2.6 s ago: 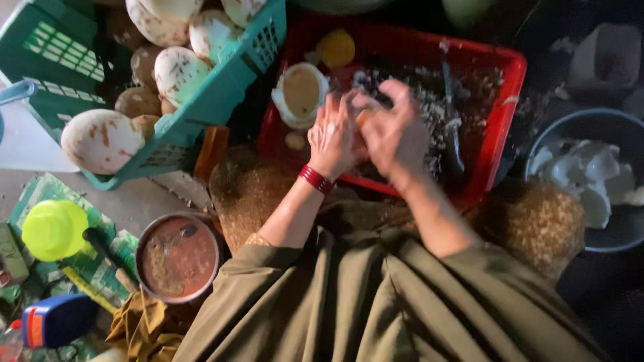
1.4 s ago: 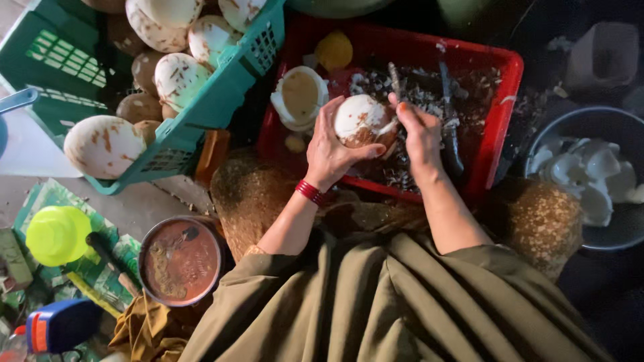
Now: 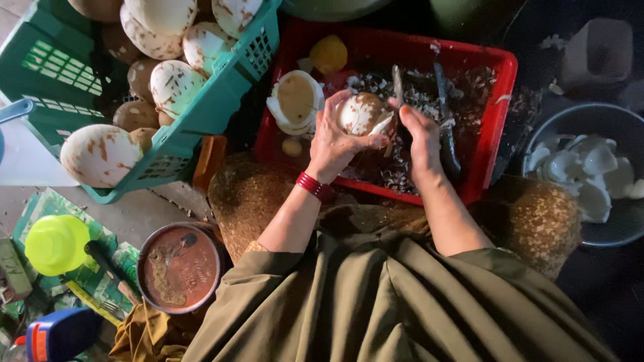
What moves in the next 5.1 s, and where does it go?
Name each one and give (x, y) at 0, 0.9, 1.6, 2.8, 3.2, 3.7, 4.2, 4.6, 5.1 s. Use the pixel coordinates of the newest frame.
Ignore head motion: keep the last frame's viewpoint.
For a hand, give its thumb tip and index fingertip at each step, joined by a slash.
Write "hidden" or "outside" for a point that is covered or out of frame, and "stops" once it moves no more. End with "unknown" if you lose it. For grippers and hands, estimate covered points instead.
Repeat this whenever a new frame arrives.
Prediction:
metal peeler: (397, 88) (363, 102) hidden (343, 128) (366, 106) (395, 80) (402, 102) (391, 100) (382, 108)
left hand: (383, 144)/(345, 92) (369, 159)/(359, 89) (390, 148)/(360, 88) (384, 140)/(361, 87) (379, 148)/(357, 93) (380, 154)/(349, 86) (381, 148)/(360, 91) (382, 145)/(365, 92) (379, 147)/(368, 95)
right hand: (399, 110)/(390, 102) (383, 127)/(380, 100) (387, 118)/(385, 105) (373, 125)/(374, 109) (379, 114)/(380, 114) (394, 104)/(386, 91) (386, 117)/(382, 108) (379, 117)/(378, 109) (377, 113)/(376, 103)

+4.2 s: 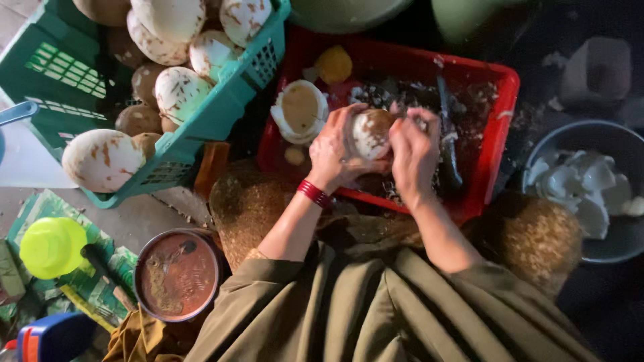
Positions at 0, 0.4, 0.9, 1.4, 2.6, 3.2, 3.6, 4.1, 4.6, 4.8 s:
partly peeled coconut: (371, 135) (370, 136) (365, 137) (380, 141) (379, 142) (376, 137) (366, 148) (377, 142) (372, 144) (368, 146)
metal peeler: (404, 115) (394, 112) (385, 120) (398, 93) (405, 96) (401, 103) (378, 113) (399, 99) (405, 98) (395, 101)
left hand: (382, 160)/(364, 102) (384, 156)/(368, 103) (381, 159)/(371, 107) (382, 171)/(370, 106) (385, 165)/(362, 106) (383, 167)/(360, 104) (386, 168)/(364, 108) (378, 172)/(366, 112) stops
right hand: (389, 129)/(385, 120) (382, 129)/(381, 121) (380, 125)/(379, 115) (394, 115)/(394, 109) (406, 119)/(393, 113) (389, 118)/(386, 109) (387, 119)/(386, 108) (405, 117)/(396, 113) (406, 121)/(396, 113) (401, 123)/(391, 118)

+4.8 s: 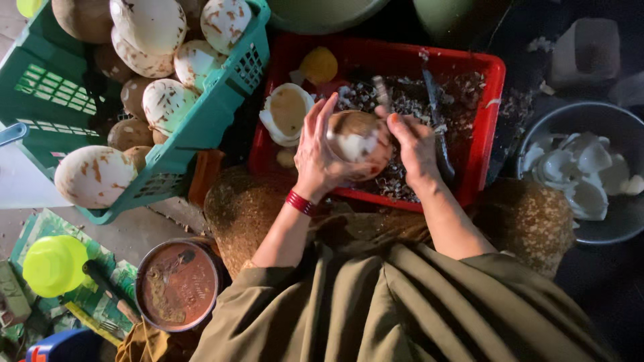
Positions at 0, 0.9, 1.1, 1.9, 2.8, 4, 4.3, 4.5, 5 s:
partly peeled coconut: (359, 144) (329, 125) (320, 121) (360, 149) (366, 142) (367, 147) (368, 141) (361, 143) (369, 142)
metal peeler: (383, 97) (358, 83) (369, 99) (382, 105) (385, 110) (381, 119) (393, 100) (377, 125) (392, 106)
left hand: (370, 167)/(342, 100) (327, 141)/(307, 104) (306, 128)/(303, 105) (373, 183)/(353, 112) (380, 162)/(356, 116) (375, 167)/(363, 115) (380, 166)/(357, 109) (378, 159)/(363, 110) (376, 155)/(366, 113)
right hand: (391, 118)/(381, 114) (376, 117)/(365, 109) (379, 118)/(368, 116) (389, 131)/(378, 123) (379, 132)/(374, 122) (387, 115)/(381, 115) (393, 121)/(386, 112) (381, 129)/(379, 113) (379, 126)/(380, 117)

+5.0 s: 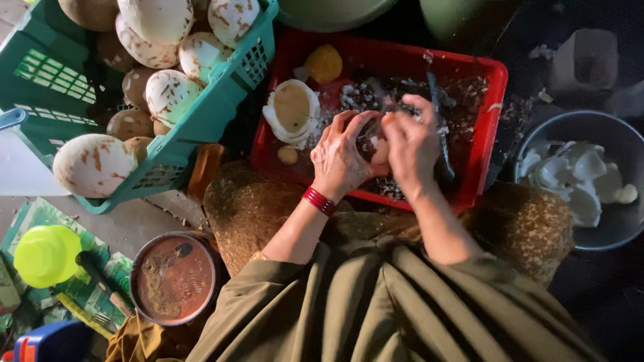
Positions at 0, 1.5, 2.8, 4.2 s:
partly peeled coconut: (370, 141) (371, 141) (364, 139) (352, 137)
metal peeler: (394, 107) (386, 84) (397, 76) (373, 117)
left hand: (377, 154)/(369, 112) (376, 159)/(367, 112) (373, 162)/(353, 108) (372, 147)/(344, 101)
right hand: (380, 126)/(381, 117) (385, 110)/(383, 98) (387, 107)/(382, 96) (367, 134)/(366, 120)

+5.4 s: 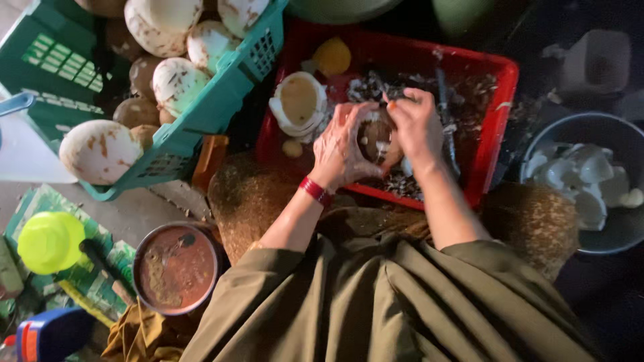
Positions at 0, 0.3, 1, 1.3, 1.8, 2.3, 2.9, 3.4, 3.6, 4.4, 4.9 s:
partly peeled coconut: (377, 139) (370, 136) (365, 133) (370, 136) (359, 138) (369, 132) stops
metal peeler: (387, 98) (391, 99) (385, 120) (384, 92) (353, 117) (397, 108) (374, 84) (389, 91) (392, 98) (390, 82) (381, 84)
left hand: (379, 167)/(371, 107) (377, 167)/(371, 104) (377, 151)/(364, 102) (381, 161)/(367, 104) (385, 159)/(366, 101) (379, 149)/(371, 99) (375, 164)/(361, 102) (378, 157)/(352, 98) (379, 164)/(350, 99) (370, 166)/(362, 104) (375, 159)/(364, 100)
right hand: (384, 112)/(382, 108) (380, 119)/(377, 111) (381, 128)/(379, 122) (382, 118)/(378, 112) (380, 122)/(382, 114) (387, 119)/(383, 109) (378, 107)/(374, 101) (393, 109)/(379, 107) (396, 113)/(384, 110) (390, 108)/(378, 105) (384, 105)/(379, 102)

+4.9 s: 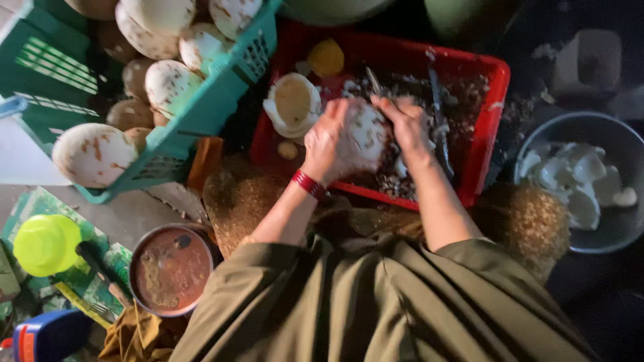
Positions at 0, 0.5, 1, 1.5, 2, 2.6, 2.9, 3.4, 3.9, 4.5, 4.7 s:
metal peeler: (375, 85) (389, 104) (389, 101) (396, 92) (404, 83) (386, 104) (386, 94) (388, 106) (388, 106) (387, 93) (345, 131)
left hand: (370, 160)/(358, 102) (365, 149)/(356, 102) (373, 152)/(355, 99) (369, 155)/(362, 104) (372, 168)/(367, 111) (375, 165)/(348, 100) (378, 165)/(356, 98) (378, 161)/(353, 104) (388, 156)/(342, 107) (367, 151)/(350, 107) (366, 142)/(351, 103)
right hand: (379, 106)/(374, 103) (376, 116)/(378, 108) (385, 120)/(380, 114) (368, 119)/(367, 108) (392, 110)/(386, 103) (396, 119)/(393, 123) (395, 121)/(387, 115) (392, 127)/(387, 122) (392, 129)/(386, 124) (383, 121)/(382, 115) (371, 132)/(372, 123)

